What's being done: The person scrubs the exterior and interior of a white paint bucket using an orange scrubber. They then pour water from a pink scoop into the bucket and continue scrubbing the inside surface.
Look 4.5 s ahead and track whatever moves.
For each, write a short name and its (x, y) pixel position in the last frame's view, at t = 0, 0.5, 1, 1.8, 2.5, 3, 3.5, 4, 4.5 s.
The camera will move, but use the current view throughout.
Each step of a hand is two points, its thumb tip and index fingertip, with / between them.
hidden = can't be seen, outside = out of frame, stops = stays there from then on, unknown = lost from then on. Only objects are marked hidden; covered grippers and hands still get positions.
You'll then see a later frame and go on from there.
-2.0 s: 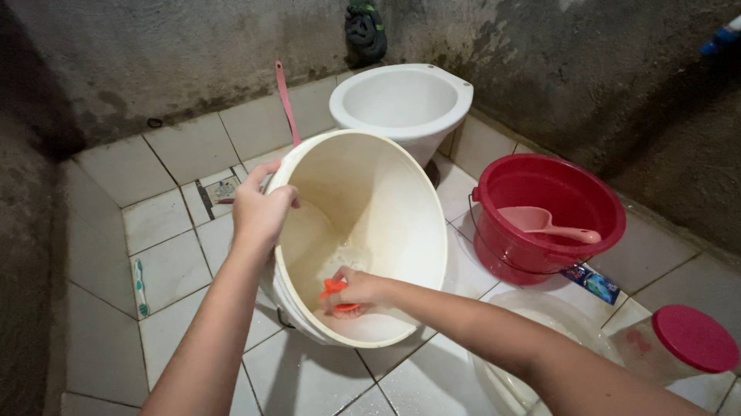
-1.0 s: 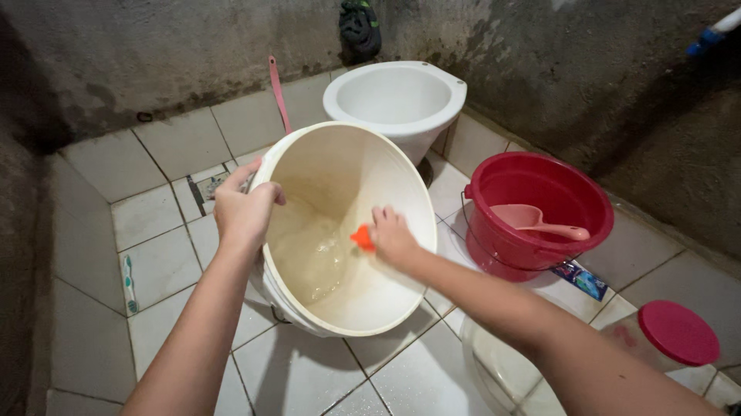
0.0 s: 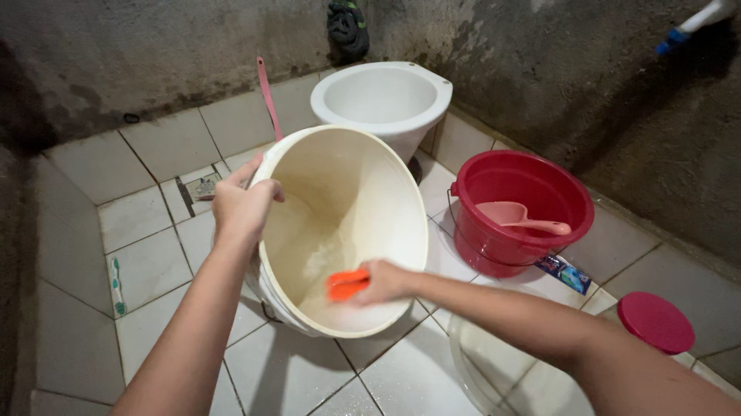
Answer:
orange scrub brush: (350, 284) (301, 294) (314, 292) (357, 258) (375, 228) (373, 250) (350, 290) (338, 291) (352, 265)
left hand: (278, 196)/(262, 157) (280, 200)/(265, 159) (266, 203)/(251, 163) (267, 203)/(254, 161) (280, 199)/(263, 158) (277, 200)/(264, 158) (271, 200)/(259, 159) (261, 200)/(244, 161) (262, 204)/(247, 163)
right hand: (358, 304)/(360, 285) (305, 314)/(312, 302) (318, 308)/(328, 294) (364, 267)/(341, 255) (391, 246)/(374, 224) (387, 263)/(375, 240) (359, 310)/(360, 287) (340, 312)/(352, 294) (355, 284)/(360, 259)

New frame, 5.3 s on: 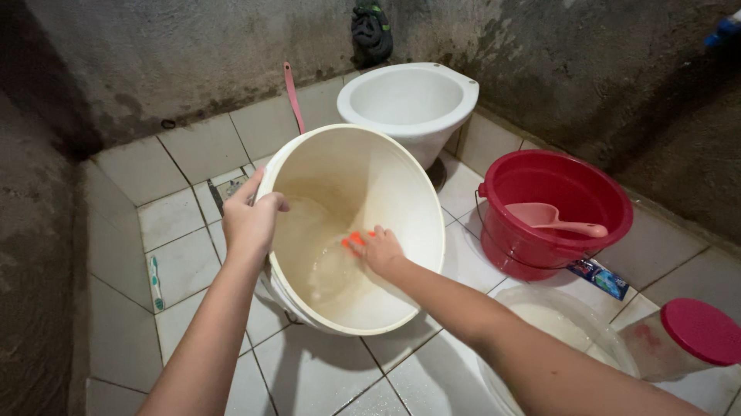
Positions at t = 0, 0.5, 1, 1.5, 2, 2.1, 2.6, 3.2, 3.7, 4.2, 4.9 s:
orange scrub brush: (360, 242) (335, 287) (364, 267) (383, 204) (347, 294) (373, 279) (392, 235) (359, 287) (383, 240) (343, 274) (388, 269)
left hand: (280, 207)/(261, 170) (279, 207)/(263, 168) (280, 207)/(264, 168) (279, 206)/(261, 168) (278, 204)/(261, 166) (275, 205)/(259, 166) (281, 203)/(260, 166) (269, 204)/(246, 168) (268, 207)/(246, 170) (279, 209)/(259, 172) (276, 204)/(255, 168)
right hand: (364, 260)/(349, 244) (343, 307)/(332, 295) (376, 281)/(370, 274) (406, 227)/(406, 222) (356, 314)/(349, 297) (381, 296)/(365, 286) (410, 255)/(410, 253) (366, 302)/(359, 296) (402, 257)/(399, 255) (347, 291)/(348, 286) (391, 285)/(390, 288)

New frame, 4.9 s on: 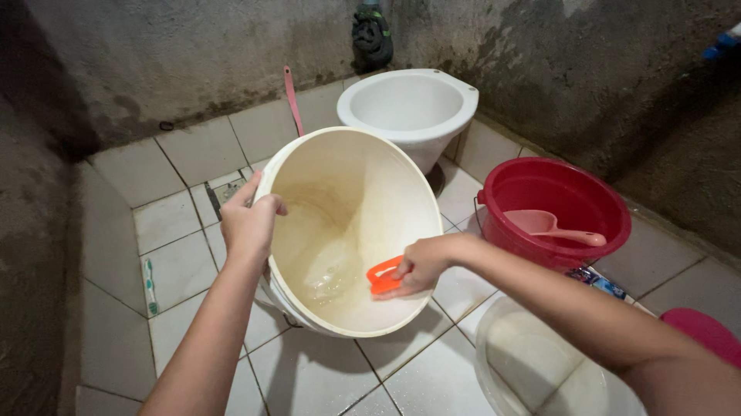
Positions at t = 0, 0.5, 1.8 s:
orange scrub brush: (389, 275) (355, 247) (330, 292)
right hand: (392, 291)/(392, 294) (367, 266)/(366, 258) (337, 303)/(333, 298)

